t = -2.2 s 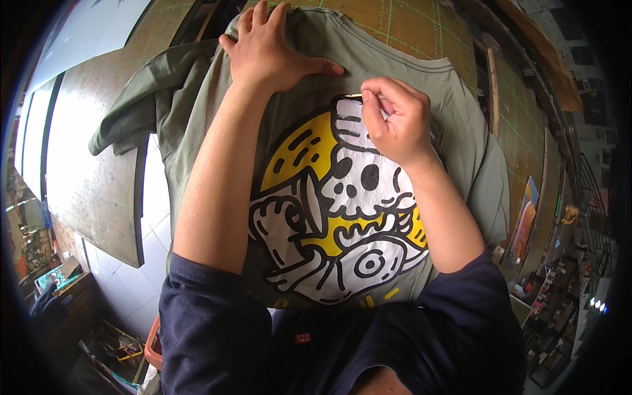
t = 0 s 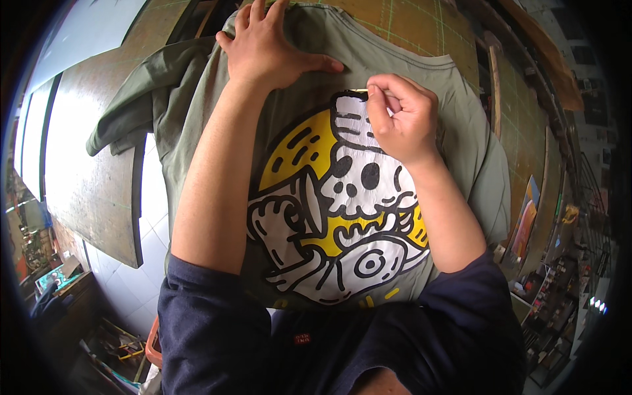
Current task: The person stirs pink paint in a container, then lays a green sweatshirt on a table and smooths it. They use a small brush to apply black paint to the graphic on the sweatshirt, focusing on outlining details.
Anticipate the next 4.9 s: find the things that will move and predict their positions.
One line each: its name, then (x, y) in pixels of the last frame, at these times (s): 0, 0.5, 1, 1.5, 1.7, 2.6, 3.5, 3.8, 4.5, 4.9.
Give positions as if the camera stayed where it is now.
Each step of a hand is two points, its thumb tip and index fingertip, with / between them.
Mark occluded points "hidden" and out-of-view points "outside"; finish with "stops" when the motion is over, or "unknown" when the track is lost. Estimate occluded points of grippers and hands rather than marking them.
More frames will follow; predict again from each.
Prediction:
small thin paintbrush: (362, 90) (366, 90) (371, 92) (375, 94) (375, 94) (382, 94) (422, 62) (429, 65) (361, 103) (357, 106)
right hand: (374, 91)/(374, 89) (376, 91)/(378, 90) (381, 94)/(384, 94) (384, 95)/(387, 95) (384, 96)/(388, 95) (390, 97)/(396, 98) (429, 70)/(423, 72) (430, 66)/(424, 65) (373, 107)/(370, 107) (371, 106)/(368, 105)

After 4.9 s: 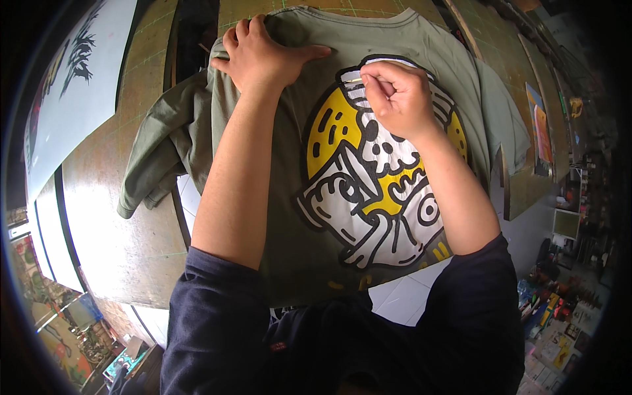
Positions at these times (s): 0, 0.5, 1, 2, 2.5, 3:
right hand: (368, 76)/(365, 76) (367, 80)/(365, 78) (366, 80)/(365, 78) (376, 83)/(375, 77) (371, 87)/(368, 81) (372, 88)/(366, 82)

